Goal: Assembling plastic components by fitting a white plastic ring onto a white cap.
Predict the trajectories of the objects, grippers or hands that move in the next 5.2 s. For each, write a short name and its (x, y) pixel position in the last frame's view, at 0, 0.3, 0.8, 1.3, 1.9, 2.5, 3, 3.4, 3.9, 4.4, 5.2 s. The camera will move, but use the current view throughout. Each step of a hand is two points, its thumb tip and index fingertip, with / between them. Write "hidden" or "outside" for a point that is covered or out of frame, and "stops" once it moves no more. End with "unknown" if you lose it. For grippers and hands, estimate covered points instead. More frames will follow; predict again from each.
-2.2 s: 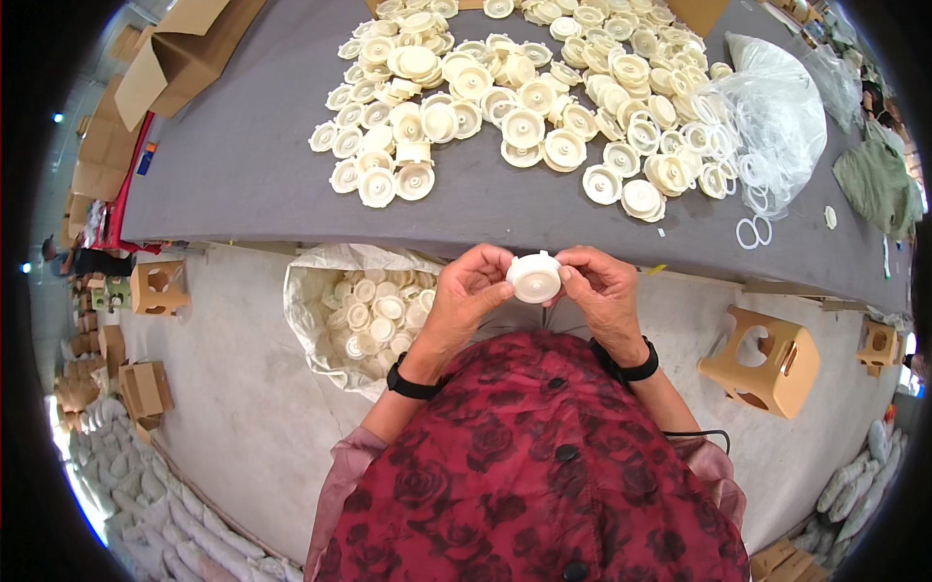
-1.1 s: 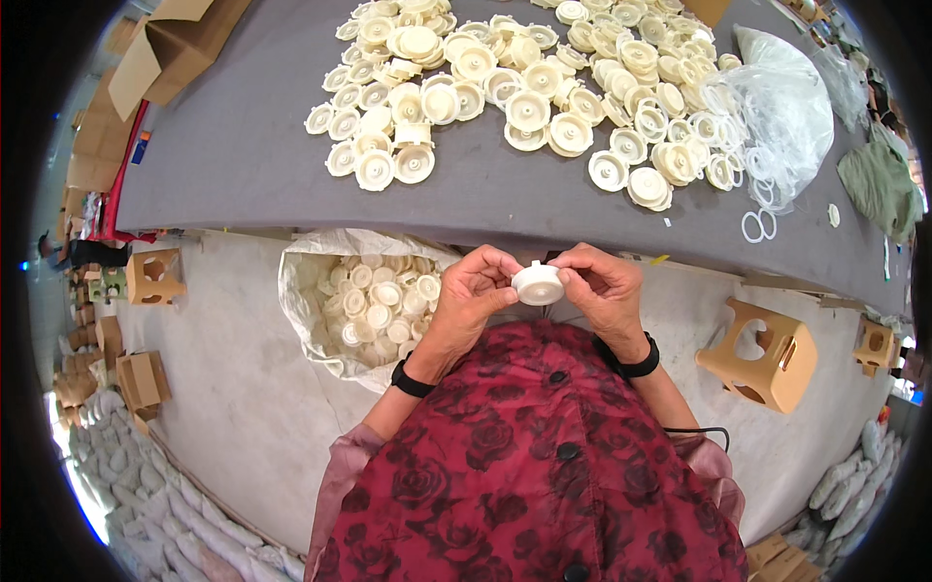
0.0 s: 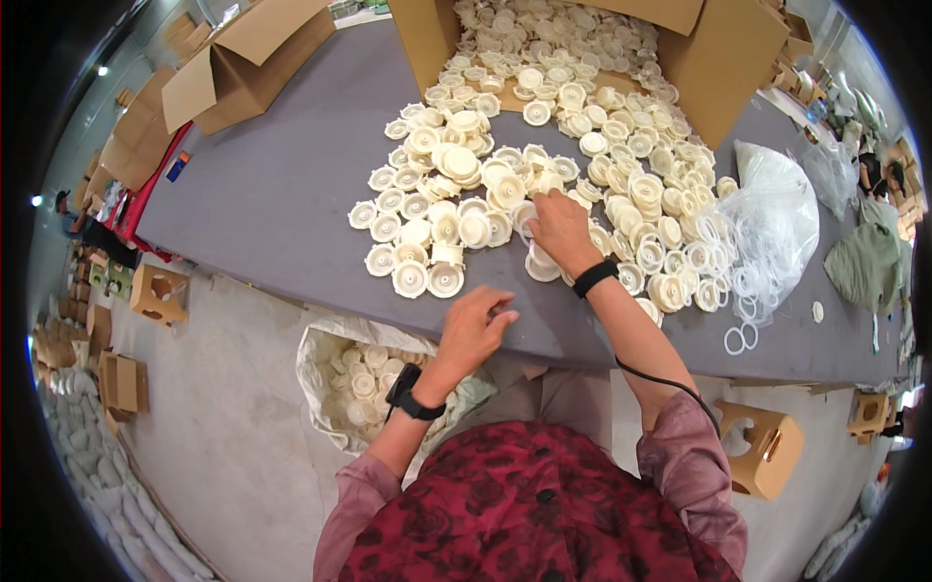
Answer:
white plastic cap: (542, 266) (546, 265) (537, 270) (523, 318) (538, 342) (540, 340) (545, 346) (549, 350) (563, 356) (562, 348) (560, 361)
white plastic ring: hidden (541, 228) (572, 224) (561, 295) (541, 331) (539, 336) hidden hidden hidden hidden hidden
left hand: (512, 314)/(510, 297) (544, 270)/(529, 253) (520, 253)/(516, 250) (525, 304)/(520, 295) (525, 325)/(519, 323) (528, 326)/(527, 315) (530, 338)/(528, 323) (526, 345)/(534, 335) (542, 360)/(550, 333) (547, 368)/(542, 323) (535, 369)/(538, 336)
right hand: (536, 214)/(539, 206) (562, 230)/(566, 229) (590, 226)/(589, 225) (580, 282)/(573, 282) (559, 343)/(561, 336) (544, 362)/(558, 339) (557, 356)/(567, 342) (568, 359)/(569, 342) (569, 373)/(566, 361) (568, 371)/(577, 339) (571, 373)/(573, 359)

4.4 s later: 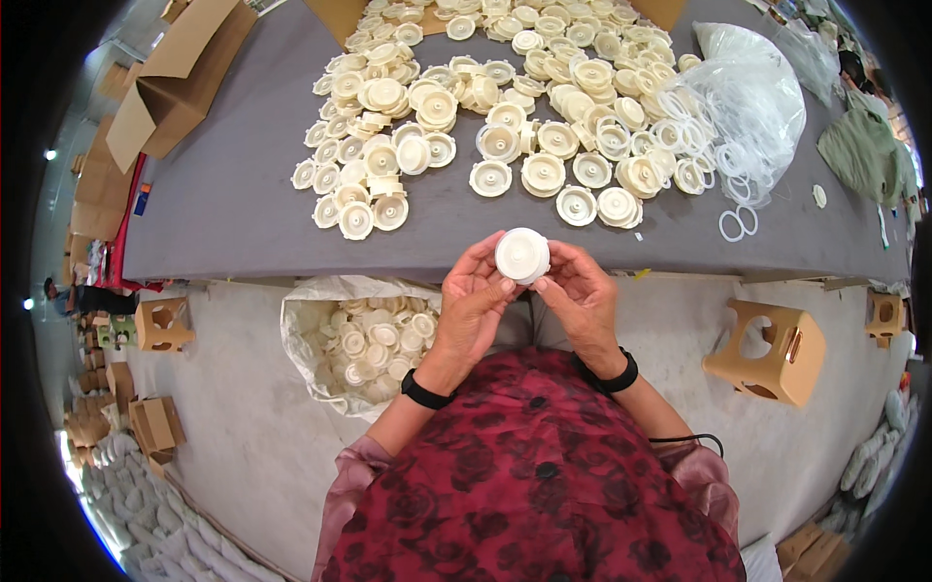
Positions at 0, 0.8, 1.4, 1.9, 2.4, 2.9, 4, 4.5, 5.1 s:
white plastic cap: (521, 255) (523, 270) (529, 344) (533, 326) (529, 335) (536, 321) (434, 361) hidden hidden
white plastic ring: (497, 143) (497, 143) (497, 143) (497, 143) (497, 143) (497, 143) (497, 143) (497, 143) (475, 128)
left hand: (513, 281)/(501, 233) (501, 285)/(500, 249) (505, 340)/(517, 327) (521, 330)/(526, 309) (515, 334)/(524, 321) (525, 320)/(524, 299) (433, 351)/(438, 348) (474, 169)/(473, 147) (461, 127)/(460, 125)
right hand: (538, 281)/(542, 243) (545, 282)/(543, 267) (556, 335)/(546, 325) (552, 327)/(540, 309) (555, 327)/(544, 306) (555, 324)/(547, 310) (541, 277)/(540, 264) (565, 195)/(565, 191) (578, 163)/(581, 157)

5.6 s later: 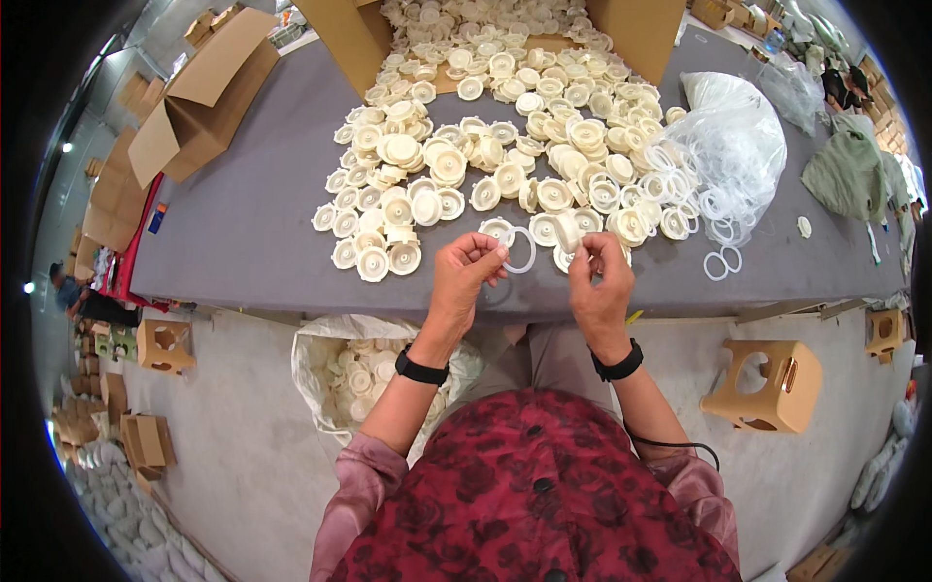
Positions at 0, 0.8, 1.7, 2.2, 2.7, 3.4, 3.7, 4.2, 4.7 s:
white plastic cap: (568, 234) (537, 282) (539, 300) (536, 307) (528, 312) (545, 302) (532, 295) (531, 323) (533, 348)
white plastic ring: (515, 250) (528, 281) hidden hidden hidden hidden hidden hidden hidden
left hand: (503, 249)/(502, 247) (525, 295)/(513, 279) (523, 311)/(525, 287) (523, 310)/(526, 292) (519, 309)/(526, 300) (530, 317)/(534, 282) (520, 315)/(515, 273) (506, 327)/(510, 302) (516, 340)/(521, 329)
right hand: (573, 251)/(576, 244) (538, 316)/(536, 299) (555, 302)/(557, 287) (550, 309)/(556, 295) (549, 318)/(542, 307) (553, 334)/(544, 322) (558, 320)/(573, 277) (556, 330)/(554, 306) (552, 341)/(551, 335)

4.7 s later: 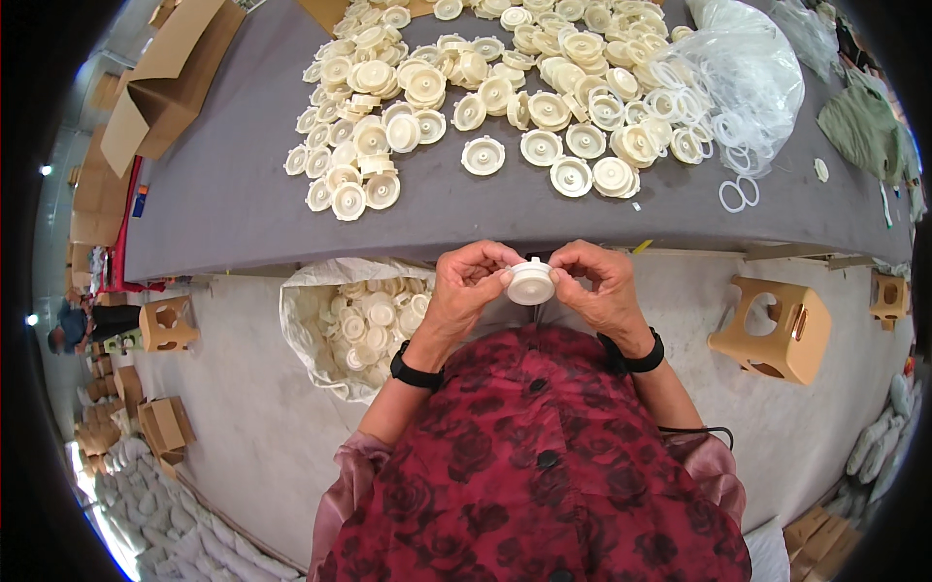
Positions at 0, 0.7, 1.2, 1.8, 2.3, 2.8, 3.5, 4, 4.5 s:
white plastic cap: (530, 282) (533, 281) (526, 295) (532, 294) (522, 295) (530, 287) (517, 298) hidden hidden
left hand: (510, 275)/(516, 261) (510, 280)/(513, 264) (519, 288)/(522, 282) (510, 299)/(512, 292) (518, 290)/(516, 288) (511, 288)/(514, 278) (514, 283)/(519, 281) (395, 219)/(383, 194) (408, 139)/(399, 126)
right hand: (552, 275)/(550, 267) (560, 273)/(557, 263) (542, 288)/(535, 271) (556, 285)/(551, 279) (540, 289)/(533, 273) (552, 280)/(545, 265) (529, 286)/(529, 271) (515, 257)/(510, 242) (486, 184)/(486, 168)

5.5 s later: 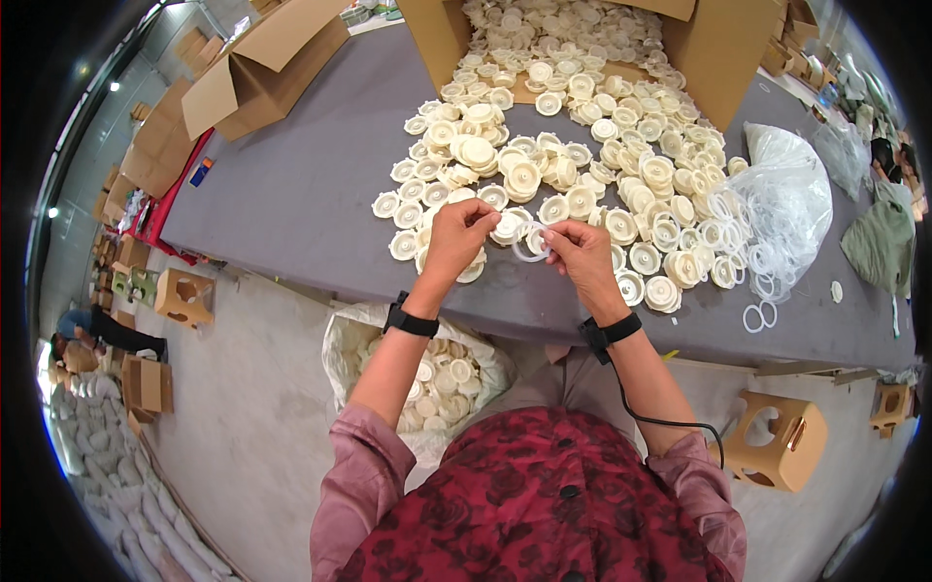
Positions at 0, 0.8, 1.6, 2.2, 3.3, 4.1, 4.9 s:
white plastic cap: (505, 228) (526, 239) (578, 327) (573, 328) (578, 363) (586, 371) (586, 372)
white plastic ring: (530, 243) (566, 274) (571, 323) (566, 326) hidden hidden hidden
left hand: (499, 222)/(497, 219) (520, 242)/(514, 219) (556, 310)/(562, 300) (551, 317)/(552, 304) (554, 359)/(565, 331) (566, 373)/(571, 349) (571, 376)/(573, 346)
right hand: (546, 233)/(540, 235) (587, 267)/(578, 267) (590, 310)/(593, 309) (585, 319)/(582, 319) (594, 357)/(592, 340) (603, 371)/(600, 359) (603, 372)/(596, 361)

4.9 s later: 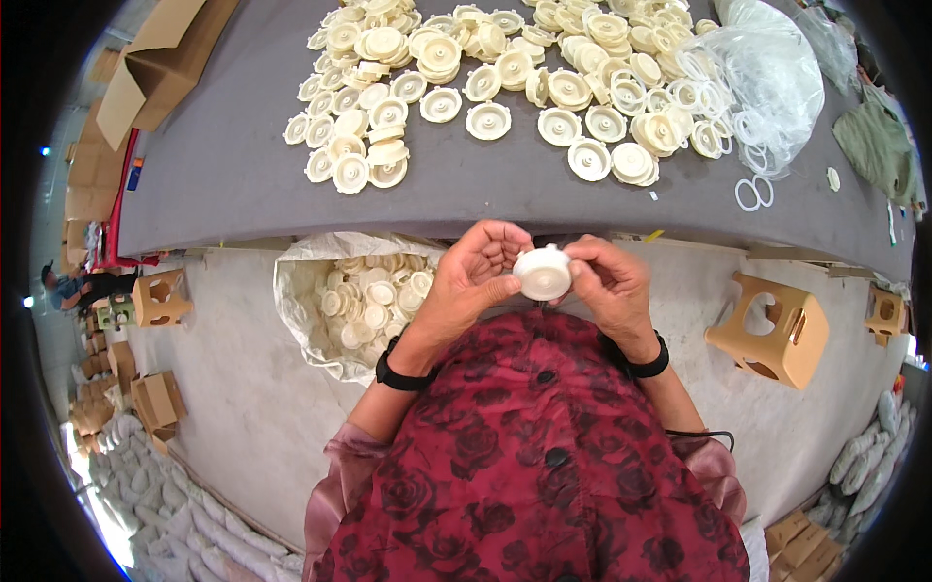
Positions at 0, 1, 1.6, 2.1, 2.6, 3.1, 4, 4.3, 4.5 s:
white plastic cap: (543, 274) (523, 304) (533, 299) (460, 312) hidden hidden hidden hidden hidden
bunch of white plastic rings: hidden hidden hidden hidden hidden hidden (616, 42) (469, 68) (462, 70)
left hand: (528, 279)/(527, 239) (519, 291)/(523, 290) (512, 296)/(521, 286) (452, 304)/(456, 298) (386, 169)/(388, 138) (408, 166)/(396, 126) (448, 181)/(435, 150) (457, 194)/(459, 164) (455, 195)/(458, 164)
right hand: (570, 268)/(559, 255) (549, 291)/(541, 270) (558, 285)/(554, 267) (519, 289)/(514, 256) (500, 244)/(494, 225) (640, 159)/(644, 139) (633, 40)/(624, 27) (492, 61)/(484, 55) (504, 55)/(502, 52)

